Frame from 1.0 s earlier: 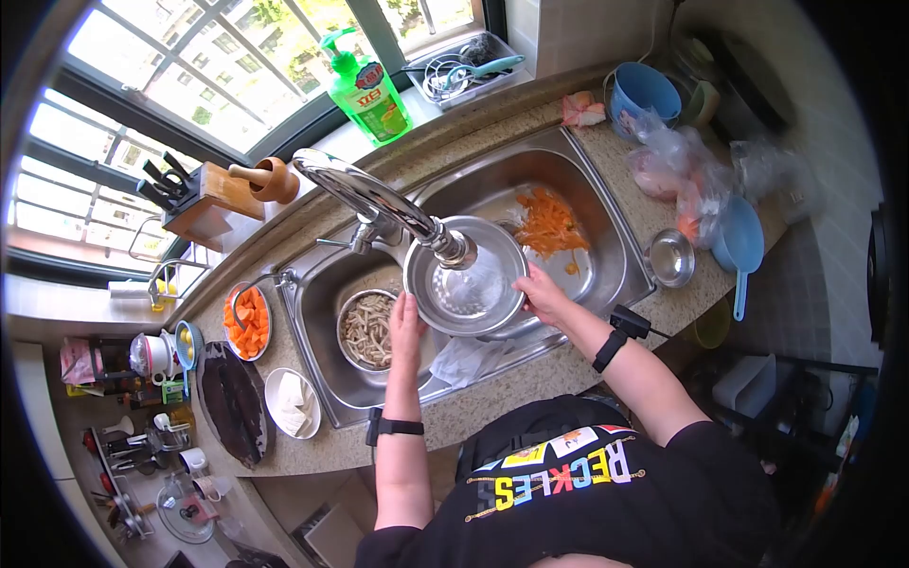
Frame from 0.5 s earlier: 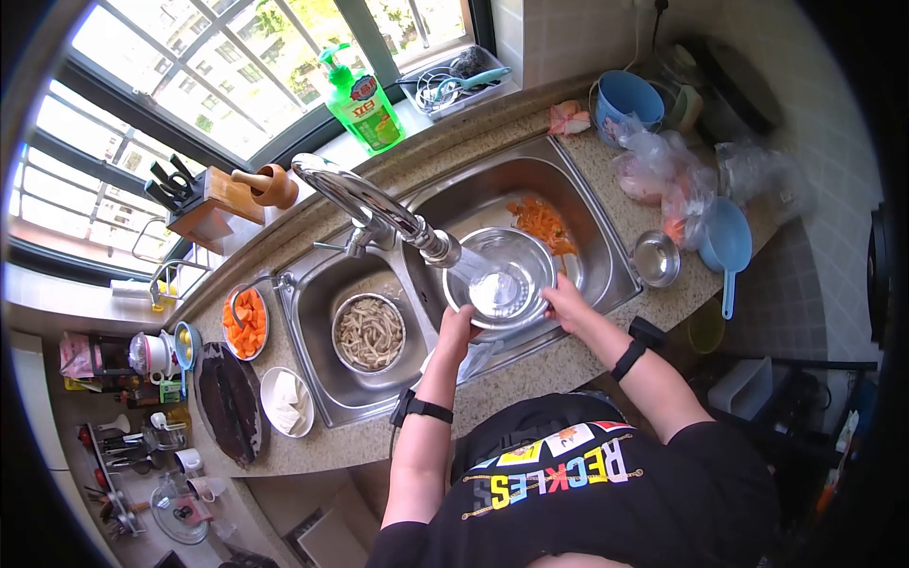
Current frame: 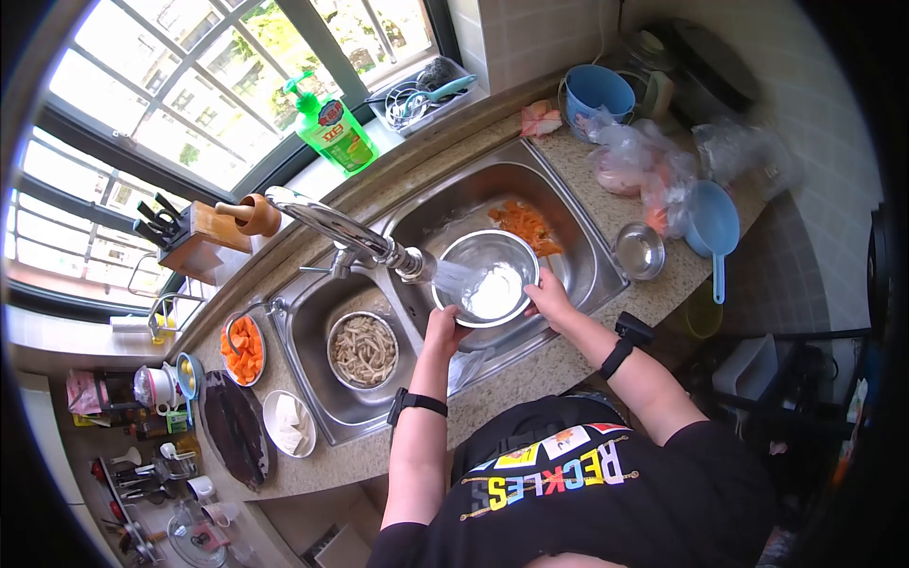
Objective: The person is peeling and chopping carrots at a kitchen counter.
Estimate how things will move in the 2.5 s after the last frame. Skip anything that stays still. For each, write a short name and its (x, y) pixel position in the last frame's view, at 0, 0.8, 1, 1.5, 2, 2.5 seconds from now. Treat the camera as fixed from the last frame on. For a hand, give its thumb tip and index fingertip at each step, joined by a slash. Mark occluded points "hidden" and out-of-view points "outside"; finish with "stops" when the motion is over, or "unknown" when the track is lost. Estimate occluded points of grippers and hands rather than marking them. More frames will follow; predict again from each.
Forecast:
large stainless steel bowl: (486, 278) (448, 281) (437, 278) (466, 303) (475, 305) (475, 305)
left hand: (456, 304)/(461, 296) (427, 298)/(421, 275) (422, 305)/(416, 279) (441, 320)/(435, 298) (431, 301)/(410, 290) (325, 258)/(318, 266)
right hand: (524, 283)/(525, 270) (512, 300)/(513, 289) (496, 295)/(499, 289) (484, 263)/(484, 258) (527, 254)/(561, 239) (525, 247)/(558, 231)

